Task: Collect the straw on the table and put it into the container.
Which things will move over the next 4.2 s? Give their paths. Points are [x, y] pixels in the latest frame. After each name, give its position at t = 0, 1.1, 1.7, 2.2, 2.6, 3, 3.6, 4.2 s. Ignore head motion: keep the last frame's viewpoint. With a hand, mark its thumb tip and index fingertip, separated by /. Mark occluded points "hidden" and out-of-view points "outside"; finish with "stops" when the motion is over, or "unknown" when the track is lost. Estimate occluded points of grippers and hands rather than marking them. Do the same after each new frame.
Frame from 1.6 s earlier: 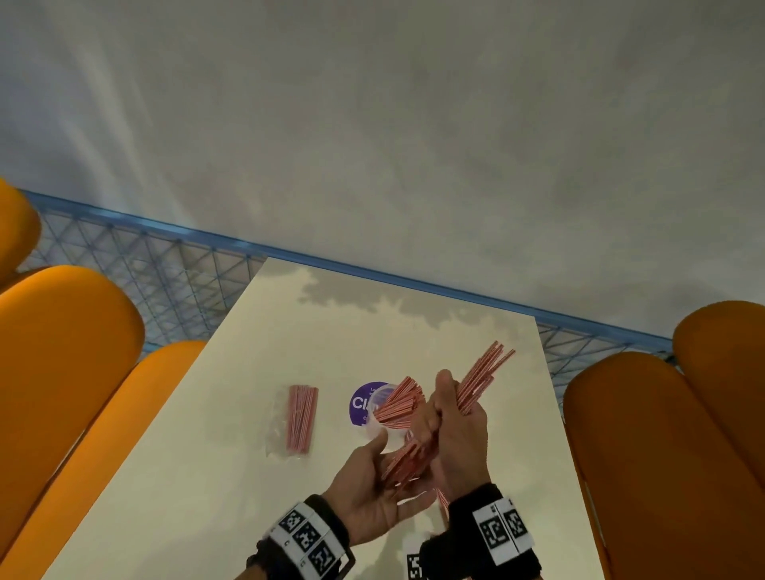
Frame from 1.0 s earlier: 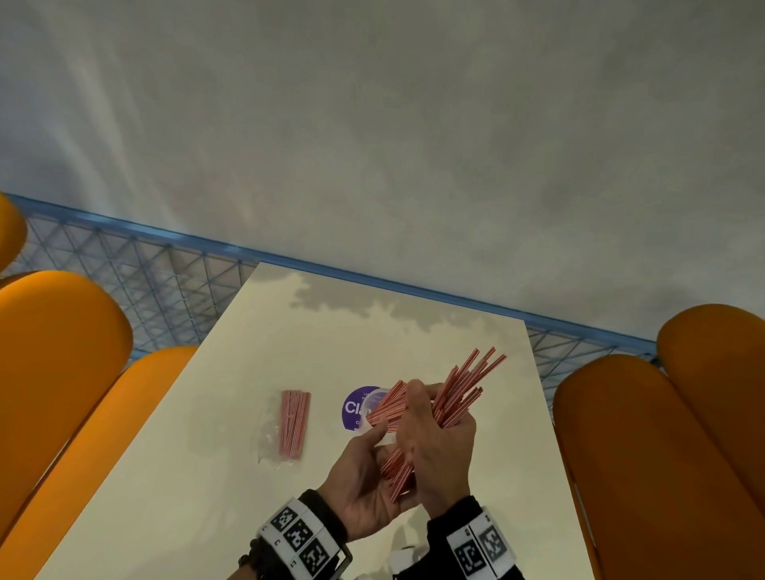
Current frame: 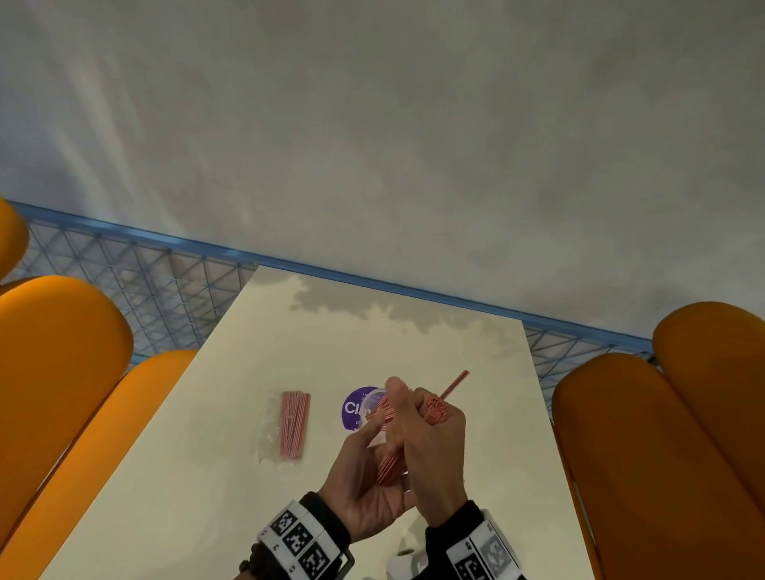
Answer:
thick bundle of red striped straws: [415, 439] [418, 447] [395, 473] hidden hidden hidden hidden hidden
small bunch of red striped straws: hidden hidden hidden [415, 476] [415, 476] [415, 476] [415, 476] [428, 492]
left hand: [393, 413]/[436, 432] [409, 450]/[419, 480] [403, 478]/[382, 491] [404, 437]/[384, 383] [403, 439]/[388, 386] [400, 436]/[380, 395] [393, 436]/[371, 387] [386, 532]/[372, 491]
right hand: [391, 383]/[398, 434] [408, 389]/[404, 447] [392, 428]/[412, 465] [392, 368]/[397, 377] [396, 369]/[406, 382] [389, 388]/[388, 394] [388, 395]/[383, 403] [434, 478]/[437, 478]

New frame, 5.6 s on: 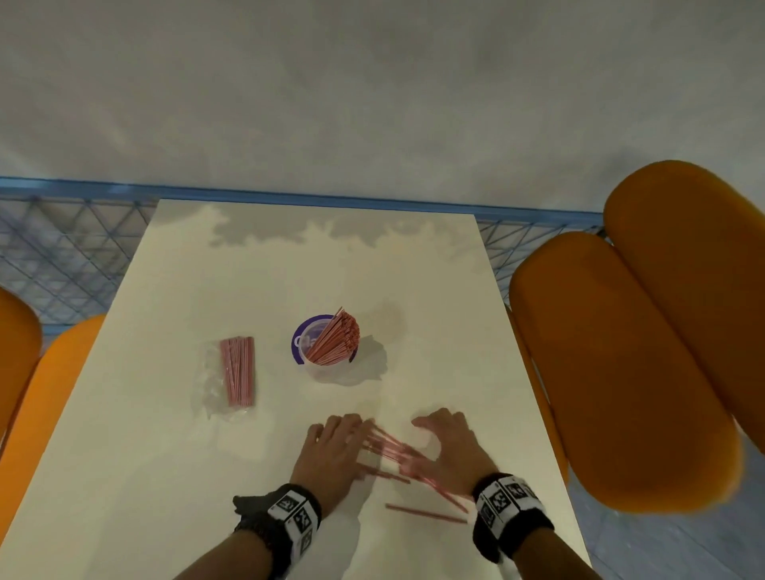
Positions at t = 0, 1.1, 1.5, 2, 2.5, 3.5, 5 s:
small bunch of red striped straws: [400, 458] [407, 473] [393, 476] hidden hidden [300, 446] hidden
left hand: [357, 509]/[368, 446] [392, 496]/[374, 423] [364, 471]/[387, 446] [364, 513]/[362, 488] [368, 494]/[371, 475] [276, 368]/[352, 378] [332, 365]/[314, 316]
right hand: [402, 463]/[410, 421] [408, 504]/[440, 445] [400, 479]/[399, 462] [397, 497]/[394, 471] [403, 540]/[399, 504] [298, 361]/[315, 419] [323, 357]/[329, 325]

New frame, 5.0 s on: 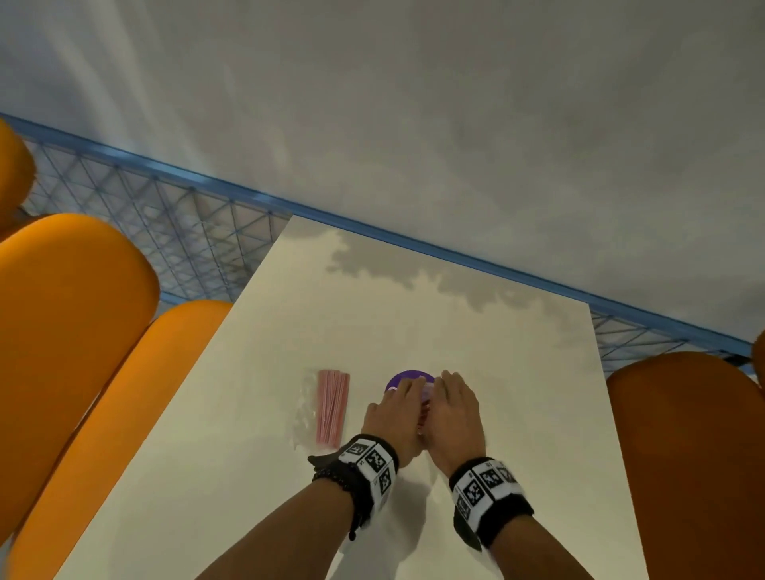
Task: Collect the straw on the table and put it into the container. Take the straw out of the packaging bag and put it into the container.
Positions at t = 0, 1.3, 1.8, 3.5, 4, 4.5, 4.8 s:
neat bundle of pink-red straws: [331, 408] [411, 453] [432, 459] [276, 389] [304, 383] [423, 501] [416, 502]
clear plastic packaging bag: [319, 410] [416, 456] [446, 472] [376, 478] [424, 525] [438, 491] [442, 488]
left hand: [430, 437]/[421, 376] [435, 563]/[446, 501] [424, 540]/[435, 545] [240, 349]/[321, 336] [345, 331]/[368, 403] [532, 430]/[562, 498] [569, 458]/[605, 520]
right hand: [419, 422]/[431, 388] [424, 439]/[376, 445] [455, 461]/[415, 454] outside unknown

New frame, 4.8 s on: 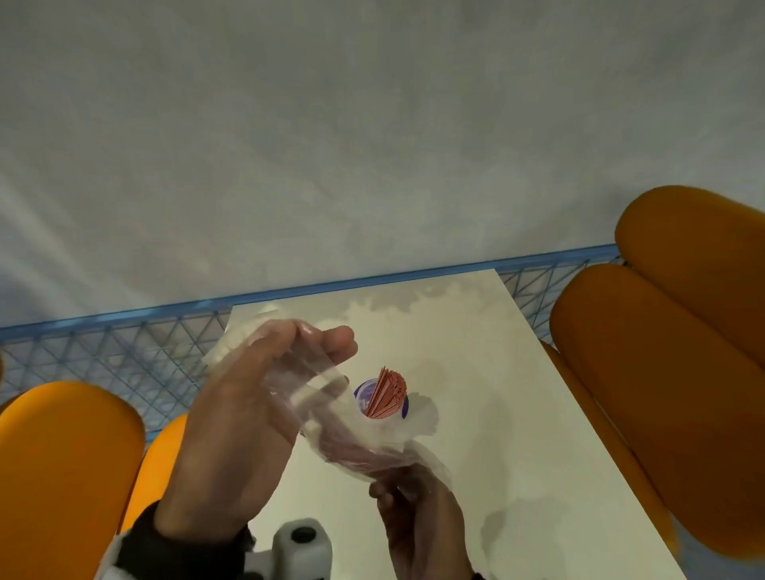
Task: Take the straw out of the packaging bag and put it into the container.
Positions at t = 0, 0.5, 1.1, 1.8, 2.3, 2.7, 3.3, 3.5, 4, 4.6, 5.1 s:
neat bundle of pink-red straws: [365, 458] [362, 470] [363, 469] [358, 467] [369, 483] [381, 486] [525, 500] [496, 502] [402, 495] [382, 443] [371, 414]
clear plastic packaging bag: [317, 407] [299, 407] [316, 401] [274, 371] [280, 384] [239, 397] [388, 575] [313, 550] stops
left hand: [296, 328]/[318, 346] [264, 332]/[296, 352] [285, 359]/[345, 381] [286, 370]/[335, 384] [293, 381]/[334, 405] [251, 390]/[310, 402] [370, 516]/[362, 548] [337, 520]/[308, 557] [430, 510]/[404, 534] [400, 461]/[396, 451] [383, 423]/[371, 435]
right hand: [391, 474]/[379, 454] [378, 462]/[370, 451] [377, 460]/[369, 455] [372, 454]/[367, 461] [369, 474]/[360, 470] [380, 478]/[366, 467] [546, 450]/[537, 485] [509, 439]/[511, 478] [386, 445]/[399, 474] [356, 429]/[370, 445] [357, 386]/[371, 401]

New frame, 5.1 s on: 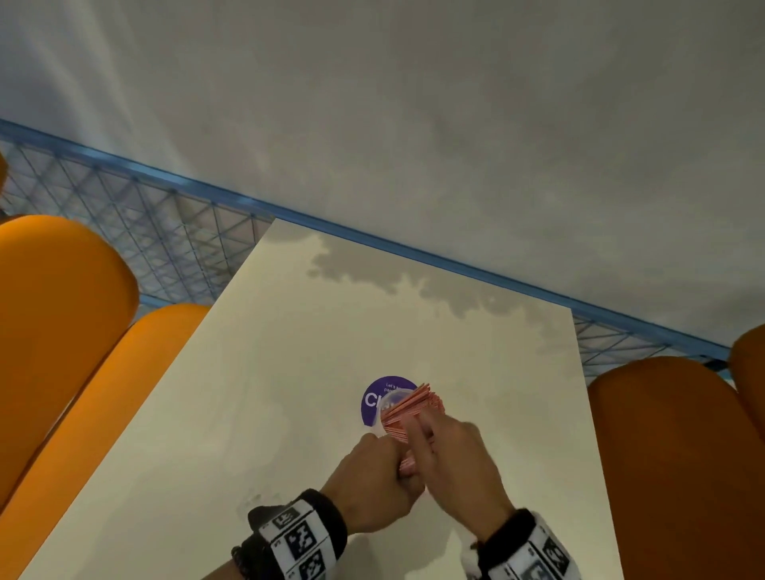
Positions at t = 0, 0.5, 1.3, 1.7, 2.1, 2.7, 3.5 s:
clear plastic packaging bag: [257, 505] [257, 505] [257, 505] [257, 505] [257, 505] [257, 505] [312, 415]
left hand: [415, 472]/[403, 491] [412, 461]/[399, 388] [417, 452]/[404, 393] [418, 455]/[403, 395] [418, 463]/[400, 388] [263, 545]/[231, 578] [319, 399]/[309, 407]
right hand: [405, 417]/[417, 447] [409, 423]/[418, 413] [408, 405]/[407, 408] [412, 396]/[408, 393] [408, 387]/[402, 396] outside/[337, 571] [323, 509]/[332, 476]

